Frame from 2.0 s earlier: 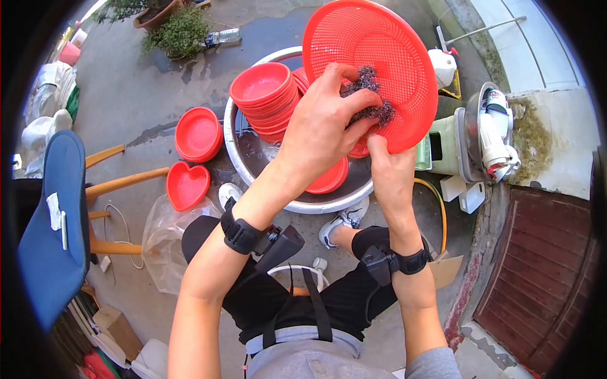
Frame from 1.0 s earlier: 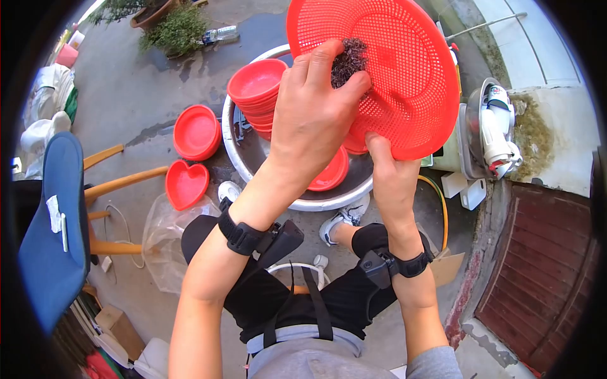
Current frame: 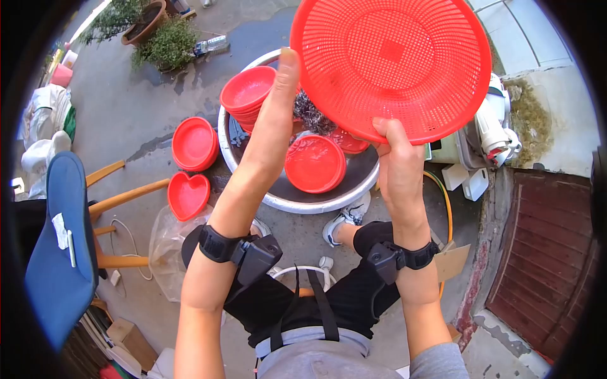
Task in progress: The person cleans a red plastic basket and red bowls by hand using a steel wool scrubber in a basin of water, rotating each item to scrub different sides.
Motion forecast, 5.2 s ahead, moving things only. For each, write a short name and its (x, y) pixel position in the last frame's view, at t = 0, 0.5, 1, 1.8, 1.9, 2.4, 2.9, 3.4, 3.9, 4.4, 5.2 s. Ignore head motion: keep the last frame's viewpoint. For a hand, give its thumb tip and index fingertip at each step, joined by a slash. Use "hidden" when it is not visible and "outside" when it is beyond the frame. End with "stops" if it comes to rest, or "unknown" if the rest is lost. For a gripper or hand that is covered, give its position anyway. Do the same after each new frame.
steel wool scrubber: (313, 114) (372, 97) (420, 88) (322, 108) (323, 111) (334, 109) (323, 121) (311, 118) (315, 120) (367, 108) (343, 150)
red plastic mesh basket: (391, 59) (330, 37) (311, 37) (355, 45) (360, 50) (361, 66) (350, 85) (347, 77) (345, 73) (294, 58) (320, 57)
left hand: (311, 63)/(330, 67) (300, 80)/(320, 77) (268, 63)/(285, 61) (288, 73)/(302, 61) (293, 76)/(303, 67) (301, 88)/(302, 83) (297, 101)/(299, 89) (288, 90)/(297, 85) (289, 82)/(307, 92) (258, 78)/(286, 84) (285, 87)/(284, 76)
right hand: (378, 118)/(381, 92) (324, 145)/(337, 92) (419, 97)/(442, 83) (310, 134)/(330, 84) (316, 129)/(325, 87) (330, 117)/(338, 85) (331, 129)/(325, 98) (318, 127)/(316, 95) (310, 127)/(310, 101) (362, 105)/(371, 84) (341, 100)/(338, 99)

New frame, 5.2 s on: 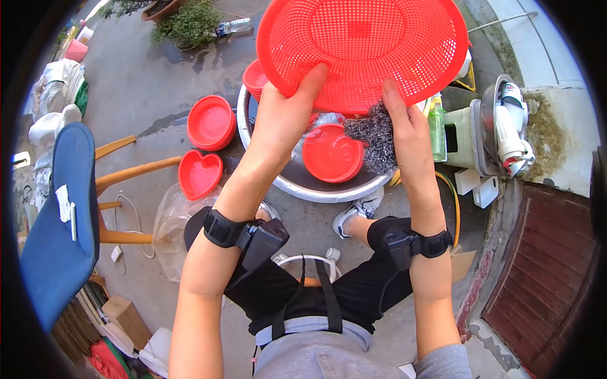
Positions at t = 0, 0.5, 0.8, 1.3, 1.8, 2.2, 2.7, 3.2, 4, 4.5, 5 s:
steel wool scrubber: (374, 137) (371, 124) (345, 119) (339, 68) (361, 91) (350, 94) (340, 86) (314, 95) (285, 99) (281, 104) (284, 108)
red plastic mesh basket: (360, 43) (395, 41) (414, 42) (343, 54) (350, 59) (348, 64) (344, 65) (377, 72) (312, 162) (318, 162) (322, 160)
left hand: (323, 67)/(320, 57) (358, 97)/(370, 105) (336, 94)/(346, 96) (332, 77)/(329, 60) (354, 98)/(354, 81) (347, 96)/(344, 84) (336, 90)/(334, 75) (319, 82)/(309, 67) (287, 82)/(275, 74) (282, 90)/(270, 79) (285, 92)/(276, 79)
right hand: (379, 87)/(372, 87) (403, 86)/(391, 78) (410, 85)/(399, 79) (370, 100)/(375, 90) (367, 117)/(376, 87) (367, 124)/(372, 90) (363, 127)/(368, 95) (390, 116)/(400, 95) (319, 169)/(322, 164) (319, 168)/(319, 167) (335, 163)/(333, 163)

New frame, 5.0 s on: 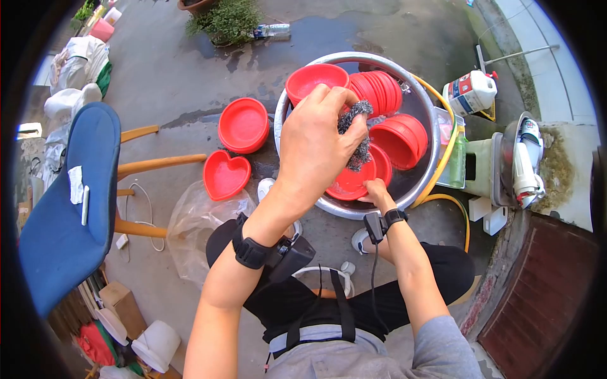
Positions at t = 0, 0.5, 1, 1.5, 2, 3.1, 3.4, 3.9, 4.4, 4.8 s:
steel wool scrubber: (355, 133) (355, 139) (365, 141) (354, 130) (368, 90) (383, 135) (347, 110) (219, 95) (217, 91) (272, 91)
red plastic mesh basket: (351, 176) (395, 138) (435, 132) (418, 119) (408, 122) (420, 122) (394, 119) (271, 142) (242, 131) (242, 131)
red plastic mesh basket: (381, 165) (381, 165) (381, 165) (381, 165) (381, 165) (381, 165) (381, 165) (381, 165) (381, 165) (367, 169)
left hand: (357, 117)/(350, 102) (364, 109)/(363, 110) (359, 107)/(383, 114) (339, 92)/(367, 99) (366, 81)/(354, 64) (370, 132)/(384, 118) (334, 109)/(342, 91) (211, 100)/(206, 83) (208, 96)/(203, 80) (261, 90)/(260, 70)
right hand: (363, 181)/(361, 180) (423, 146)/(428, 120) (454, 141)/(478, 116) (467, 130)/(449, 114) (445, 129)/(432, 113) (448, 127)/(442, 109) (409, 129)/(403, 117) (285, 161)/(284, 157) (278, 162)/(275, 154) (362, 194)/(366, 189)

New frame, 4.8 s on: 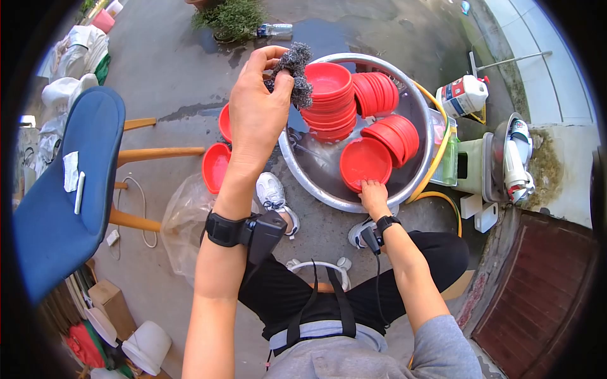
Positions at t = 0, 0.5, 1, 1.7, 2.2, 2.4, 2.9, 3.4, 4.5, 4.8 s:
steel wool scrubber: (295, 75) (334, 79) (355, 86) (359, 88) (344, 80) (332, 66) (349, 65) (384, 85) (367, 99) (361, 99)
red plastic mesh basket: (365, 164) (369, 164) (405, 131) (420, 107) (416, 96) (405, 87) (418, 98) (409, 103) (356, 151) (332, 167)
left hand: (286, 73)/(285, 55) (326, 76)/(325, 59) (345, 83)/(346, 66) (352, 79)/(351, 67) (371, 93)/(355, 75) (358, 84)/(340, 59) (365, 63)/(341, 46) (373, 106)/(404, 85) (366, 113)/(369, 84) (362, 116)/(362, 88)
right hand: (360, 189)/(363, 184) (369, 173)/(373, 174) (440, 127)/(426, 125) (440, 131)/(441, 112) (410, 152)/(402, 142) (402, 155)/(406, 130) (443, 129)/(438, 112) (444, 123)/(442, 107) (371, 162)/(381, 146) (347, 173)/(356, 160)

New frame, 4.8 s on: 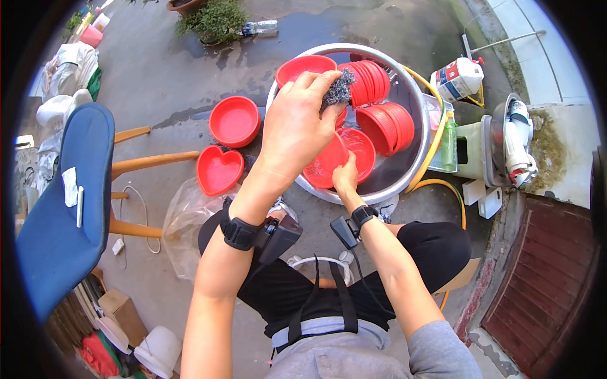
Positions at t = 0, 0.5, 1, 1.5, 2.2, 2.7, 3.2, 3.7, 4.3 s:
steel wool scrubber: (338, 89) (334, 90) (341, 93) (341, 93) (313, 89) (302, 88) (306, 90) (334, 73) (383, 96)
red plastic mesh basket: (324, 161) (335, 162) (343, 164) (341, 162) (351, 148) (348, 134) (374, 104) (378, 79) (406, 72)
left hand: (340, 106)/(337, 77) (334, 107)/(333, 75) (340, 111)/(339, 78) (339, 112)/(338, 78) (316, 104)/(308, 74) (307, 103)/(297, 73) (315, 104)/(301, 75) (342, 82)/(331, 68) (373, 112)/(385, 73)
right hand: (341, 166)/(349, 152) (354, 171)/(360, 161) (359, 171)/(369, 167) (356, 170)/(356, 171) (370, 162)/(382, 143) (368, 153)/(379, 131) (396, 132)/(408, 115) (401, 118)/(419, 86) (421, 113)/(415, 97)

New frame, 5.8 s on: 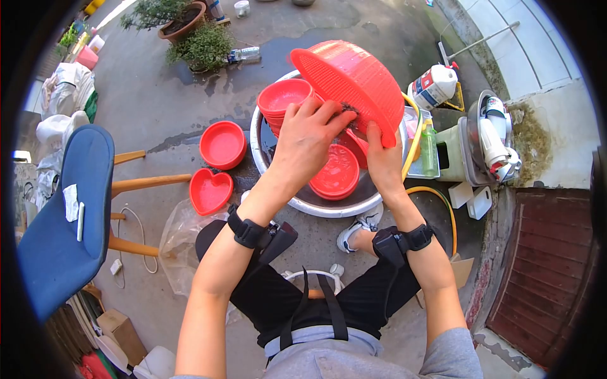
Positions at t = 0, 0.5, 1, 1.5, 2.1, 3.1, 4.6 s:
steel wool scrubber: (347, 114) (330, 119) (252, 101) (232, 95) (273, 92) (291, 96) (292, 111)
red plastic mesh basket: (351, 91) (355, 90) (306, 143) (218, 139) stops
red plastic mesh basket: (334, 171) (334, 171) (334, 171) (334, 171) (330, 169) (335, 164) (358, 94)
left hand: (328, 133)/(351, 114) (312, 132)/(331, 108) (247, 123)/(244, 88) (232, 116)/(223, 84) (267, 112)/(266, 78) (287, 113)/(287, 85) (318, 111)/(305, 93)
right hand: (368, 126)/(371, 106) (368, 120)/(371, 106) (287, 161)/(295, 153) (254, 168)/(258, 161) (344, 198)/(341, 190) (340, 164)/(347, 165) (361, 152)/(351, 133)

